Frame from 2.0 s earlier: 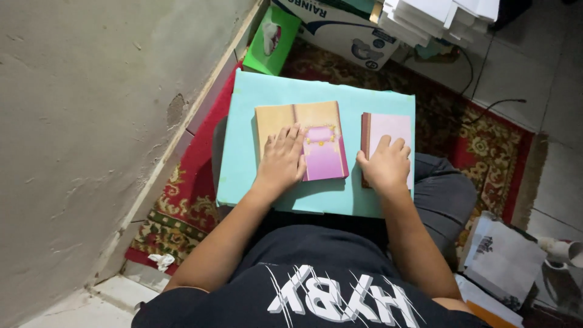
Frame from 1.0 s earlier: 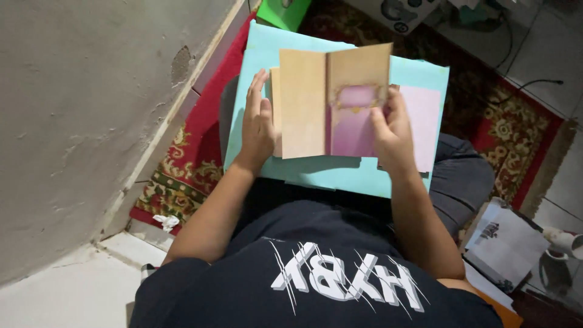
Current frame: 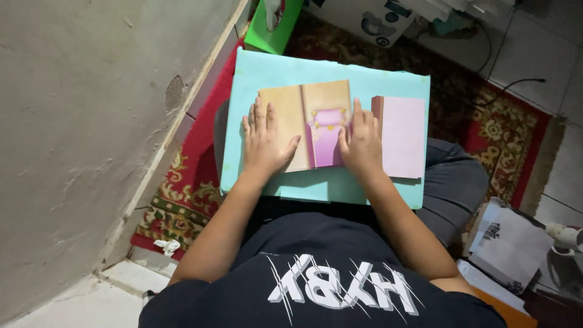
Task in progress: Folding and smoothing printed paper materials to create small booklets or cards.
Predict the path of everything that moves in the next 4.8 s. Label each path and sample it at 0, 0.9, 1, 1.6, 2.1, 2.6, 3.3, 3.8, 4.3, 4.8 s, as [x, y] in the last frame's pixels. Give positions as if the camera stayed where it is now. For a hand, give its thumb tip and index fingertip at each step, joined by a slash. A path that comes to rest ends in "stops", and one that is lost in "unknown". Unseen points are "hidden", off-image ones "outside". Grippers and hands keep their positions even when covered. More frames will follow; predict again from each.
left hand: [301, 141]/[272, 106] [299, 142]/[279, 107] [297, 140]/[279, 107] [291, 140]/[278, 107] [300, 130]/[291, 102] [309, 131]/[305, 104] [297, 142]/[292, 112] stops
right hand: [342, 131]/[354, 102] [303, 148]/[299, 115] [301, 152]/[297, 118] [298, 113]/[301, 84] [318, 126]/[325, 98] [318, 126]/[325, 97] [301, 124]/[298, 93] [305, 142]/[296, 112] [302, 140]/[298, 110] [301, 121]/[305, 90]

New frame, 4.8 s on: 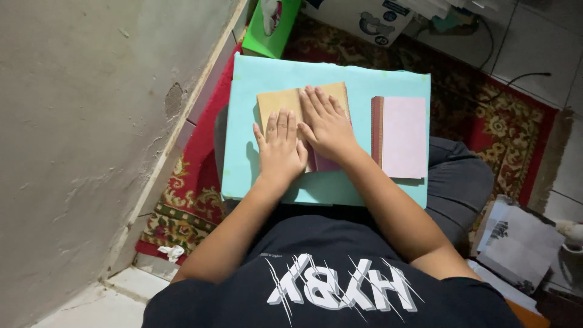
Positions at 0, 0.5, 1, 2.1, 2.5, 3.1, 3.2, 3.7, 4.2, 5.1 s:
tan and pink printed booklet cover: [306, 130] [306, 128] [302, 119] [305, 121] [308, 115] [305, 116] [307, 115] [308, 115] [308, 115] hidden
tan and pink printed booklet cover: [399, 138] [399, 138] [399, 138] [399, 138] [399, 138] [399, 138] [399, 138] [392, 131] [396, 130] [316, 138]
left hand: [299, 144]/[292, 113] [314, 112]/[303, 85] [310, 132]/[309, 104] [309, 111]/[303, 85] [310, 93]/[300, 66] [312, 121]/[303, 91] [311, 120]/[303, 90] [311, 122]/[302, 91] [306, 122]/[303, 96] [281, 123]/[272, 89]
right hand: [302, 125]/[305, 94] [318, 133]/[327, 102] [316, 124]/[324, 93] [319, 126]/[327, 94] [321, 124]/[330, 93] [320, 123]/[330, 91] [321, 123]/[330, 92] [364, 124]/[394, 111] [399, 116]/[401, 117] [357, 112]/[359, 91]

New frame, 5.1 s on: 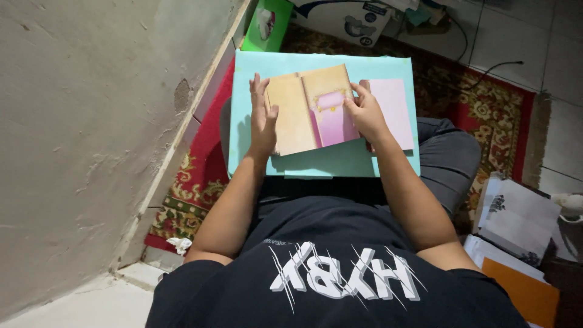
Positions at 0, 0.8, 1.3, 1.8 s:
left hand: [278, 107]/[269, 80] [297, 116]/[275, 92] [298, 90]/[287, 73] [297, 85]/[298, 75]
right hand: [348, 102]/[349, 84] [331, 114]/[338, 92] [321, 154]/[313, 117] [314, 138]/[307, 109]

